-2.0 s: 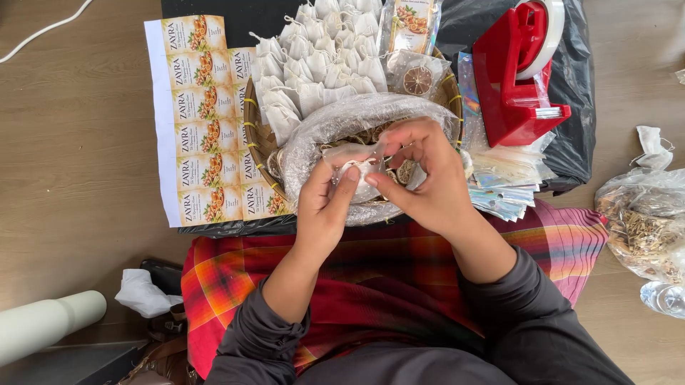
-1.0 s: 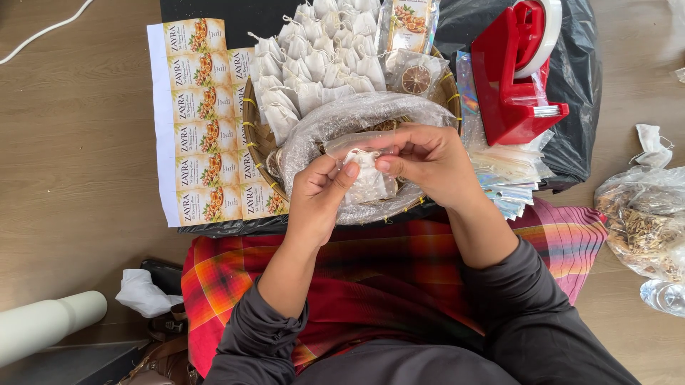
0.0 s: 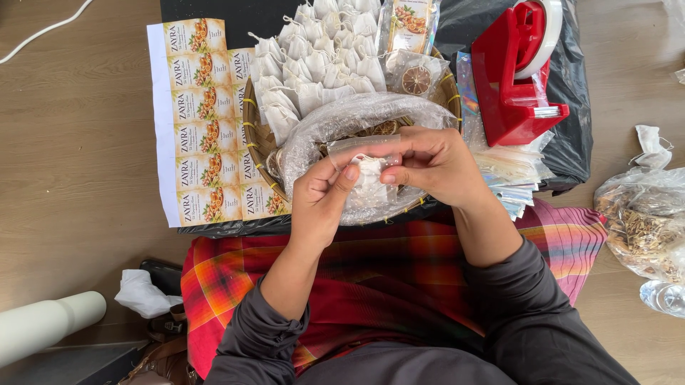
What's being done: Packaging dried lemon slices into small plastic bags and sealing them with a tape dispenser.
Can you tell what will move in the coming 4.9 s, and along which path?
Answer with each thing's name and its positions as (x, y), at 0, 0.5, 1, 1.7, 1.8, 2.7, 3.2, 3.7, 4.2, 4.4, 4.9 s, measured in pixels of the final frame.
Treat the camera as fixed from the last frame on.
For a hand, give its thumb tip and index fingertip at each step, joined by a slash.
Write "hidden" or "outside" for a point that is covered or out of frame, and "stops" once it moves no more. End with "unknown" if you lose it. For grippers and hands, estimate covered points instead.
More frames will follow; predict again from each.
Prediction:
left hand: (355, 164)/(367, 144) (351, 166)/(358, 141) (347, 167)/(351, 147) (348, 161)/(357, 139) (350, 162)/(361, 145) (342, 172)/(360, 186) (341, 175)/(362, 191) (341, 179)/(361, 185) (368, 185)/(359, 156) (366, 179)/(360, 154) (364, 177)/(359, 154)
right hand: (382, 179)/(377, 146) (380, 172)/(374, 144) (381, 168)/(378, 143) (386, 164)/(380, 144) (387, 163)/(381, 146) (395, 163)/(386, 169) (397, 176)/(386, 170) (374, 181)/(380, 163) (379, 179)/(389, 163) (376, 182)/(389, 166) (381, 178)/(389, 168)

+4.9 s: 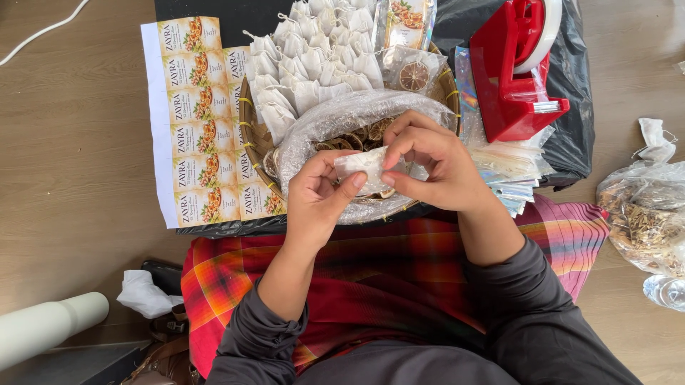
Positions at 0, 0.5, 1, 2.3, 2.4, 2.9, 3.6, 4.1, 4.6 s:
small clear plastic bag with tea bag and dried lemon slice: (366, 170) (368, 169) (365, 168) (365, 170) (365, 170) (368, 167) (411, 152) (464, 128) (463, 130)
left hand: (361, 176)/(356, 153) (364, 177)/(354, 153) (361, 179)/(350, 155) (361, 179)/(351, 156) (361, 177)/(351, 156) (363, 177)/(354, 154) (401, 159)/(396, 144) (451, 132)/(442, 119) (452, 135)/(443, 125)
right hand: (377, 177)/(385, 167) (382, 176)/(391, 133) (385, 177)/(392, 150) (393, 151)/(389, 153) (394, 150)/(389, 152) (378, 180)/(376, 152) (421, 168)/(419, 138) (567, 84)/(566, 84) (550, 79)/(545, 87)

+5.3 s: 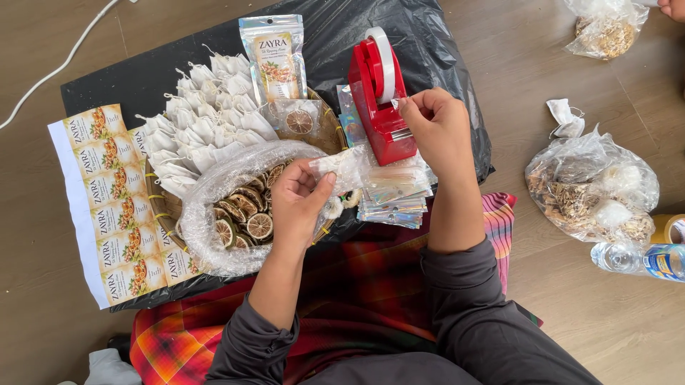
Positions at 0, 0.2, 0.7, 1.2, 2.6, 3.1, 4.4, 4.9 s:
small clear plastic bag with tea bag and dried lemon slice: (341, 169) (341, 168) (341, 169) (342, 170) (341, 169) (342, 172) (245, 218) (244, 220)
piece of clear tape: (397, 103) (398, 103) (405, 119) (408, 137) (407, 149) (412, 150) hidden hidden
left hand: (331, 174)/(324, 166) (331, 174)/(324, 166) (331, 174)/(325, 166) (332, 175)/(325, 168) (332, 174)/(325, 166) (332, 178)/(325, 170) (252, 215)/(249, 208) (255, 214)/(252, 207)
right hand: (409, 103)/(404, 109) (410, 104)/(405, 112) (414, 125)/(412, 134) (410, 138)/(409, 143) (413, 145)/(416, 153) (417, 151)/(420, 160) (236, 222)/(248, 219) (238, 227)/(243, 220)

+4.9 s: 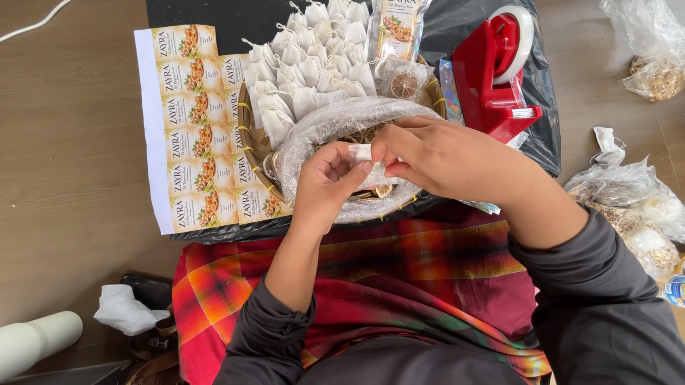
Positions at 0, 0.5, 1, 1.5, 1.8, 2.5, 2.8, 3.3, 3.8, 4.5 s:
right hand: (385, 168)/(394, 162) (382, 168)/(395, 161) (383, 177)/(392, 167) (387, 173)/(394, 163) (382, 171)/(391, 161) (386, 167)/(386, 158) (386, 167)/(384, 157) (388, 165)/(391, 145) (383, 167)/(388, 129) (385, 167)/(395, 120)

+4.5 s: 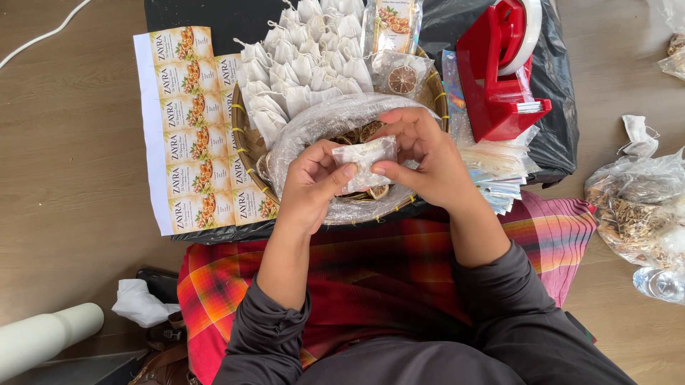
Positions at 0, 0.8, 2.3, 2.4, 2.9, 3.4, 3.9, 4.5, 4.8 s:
small clear plastic bag with tea bag and dried lemon slice: (365, 164) (361, 161) (364, 161) (363, 160) (361, 153) (376, 154) (368, 178) (369, 176) (372, 181)
left hand: (355, 166)/(350, 159) (355, 164)/(348, 158) (348, 167)/(349, 158) (347, 167)/(348, 158) (351, 170)/(344, 151) (363, 177)/(363, 160) (338, 159)/(348, 168) (341, 159)/(348, 170) (353, 165)/(356, 165)
right hand: (375, 169)/(385, 120) (374, 163)/(380, 152) (367, 173)/(386, 153) (369, 175)/(384, 155) (391, 150)/(378, 138) (384, 160)/(373, 140) (385, 160)/(366, 171) (392, 157)/(373, 142) (374, 186)/(374, 157)

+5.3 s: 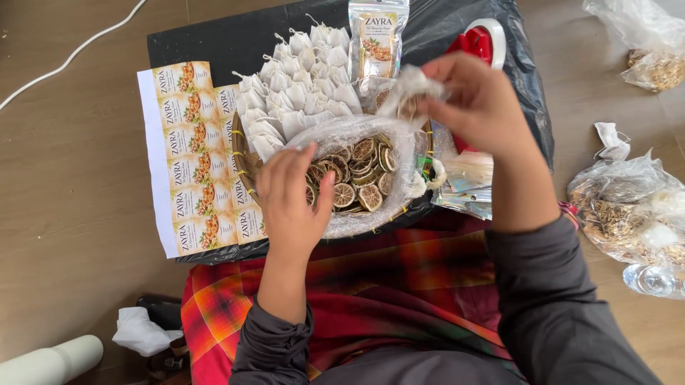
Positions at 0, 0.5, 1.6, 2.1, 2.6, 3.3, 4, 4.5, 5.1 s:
small clear plastic bag with tea bag and dried lemon slice: (407, 96) (389, 96) (384, 102) stops
empty small clear plastic bag with white dots: hidden hidden hidden (482, 161) (474, 160) (485, 157) (371, 214) (354, 223) (360, 223)
left hand: (332, 174)/(313, 149) (329, 167)/(303, 146) (413, 209)/(406, 182) (493, 223)/(497, 177) (485, 220)/(485, 182) (494, 226)/(492, 193) (358, 192)/(361, 191) (347, 192)/(350, 189) (353, 199)/(360, 202)
right hand: (422, 106)/(421, 84) (390, 104)/(391, 86) (484, 126)/(476, 119) (488, 163)/(487, 149) (486, 163)/(483, 156) (495, 155)/(499, 149) (380, 208)/(374, 189) (363, 192)/(361, 190) (367, 195)/(366, 200)

